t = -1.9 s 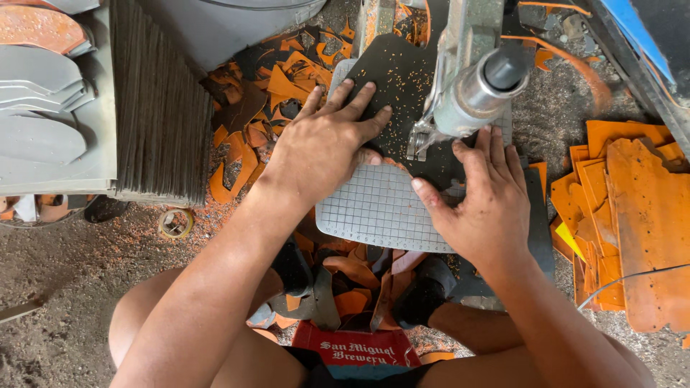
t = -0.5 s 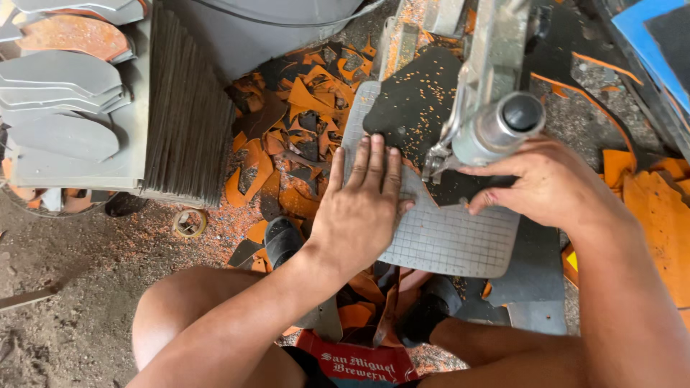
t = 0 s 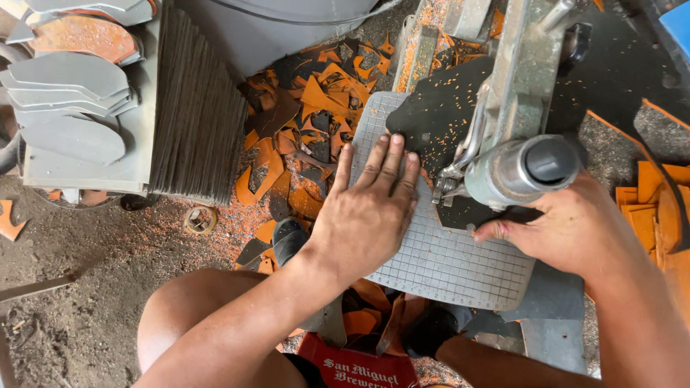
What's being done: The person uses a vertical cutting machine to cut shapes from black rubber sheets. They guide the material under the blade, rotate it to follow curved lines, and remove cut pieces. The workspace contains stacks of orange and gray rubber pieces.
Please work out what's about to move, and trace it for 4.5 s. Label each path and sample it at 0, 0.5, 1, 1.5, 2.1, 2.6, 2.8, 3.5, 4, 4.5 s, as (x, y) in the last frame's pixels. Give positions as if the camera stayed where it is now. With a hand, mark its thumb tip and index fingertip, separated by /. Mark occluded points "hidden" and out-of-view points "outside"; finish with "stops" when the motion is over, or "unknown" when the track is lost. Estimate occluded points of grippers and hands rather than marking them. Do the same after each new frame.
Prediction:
irregular black rubber sheet with orange edges: (453, 124) (465, 117) (475, 125) (532, 203) (530, 216) (563, 222) (568, 214) (559, 214) (558, 231) (556, 229)
left hand: (411, 202)/(411, 155) (413, 188)/(419, 146) (419, 180)/(441, 137) (413, 202)/(415, 149) (429, 266)/(429, 200) (433, 283)/(429, 214) (434, 285)/(425, 219) (438, 282)/(426, 217) (446, 297)/(430, 230) (445, 283)/(433, 222)
right hand: (482, 239)/(491, 197) (467, 233)/(493, 196) (463, 232)/(491, 191) (512, 243)/(527, 152) (482, 256)/(542, 183) (466, 262)/(542, 194) (466, 268)/(546, 189) (463, 267)/(540, 195) (458, 265)/(545, 201) (461, 256)/(547, 190)

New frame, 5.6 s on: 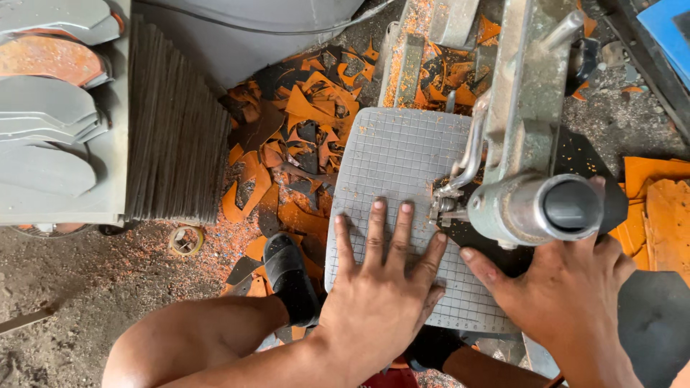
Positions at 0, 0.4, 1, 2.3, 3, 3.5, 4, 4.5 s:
irregular black rubber sheet with orange edges: (588, 178) (584, 169) (585, 148) (574, 295) (501, 300) (503, 317) (467, 359) (339, 291)
left hand: (442, 293)/(437, 233) (449, 290)/(441, 230) (449, 290)/(454, 229) outside/(515, 382) (429, 380)/(402, 286) (305, 285)/(267, 244) (421, 352)/(395, 280) (200, 356)/(202, 376)
right hand: (468, 260)/(542, 193) (469, 254)/(541, 188) (479, 224)/(574, 155) (554, 342)/(601, 278) (481, 357)/(496, 277) (483, 358)/(505, 295) outside/(477, 381) (591, 366)/(622, 324)

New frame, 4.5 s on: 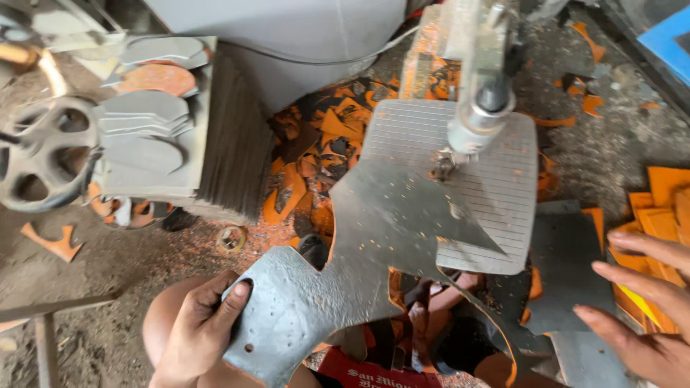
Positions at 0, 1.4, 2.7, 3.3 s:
irregular black rubber sheet with orange edges: (361, 248) (386, 165) (417, 135) (419, 132)
left hand: (250, 285)/(249, 305) (419, 258)/(347, 201) (414, 241)/(392, 154) (412, 242)/(397, 155)
right hand: (585, 309)/(606, 264) (482, 252)/(465, 228) (466, 235)/(456, 216) (459, 237)/(453, 222)

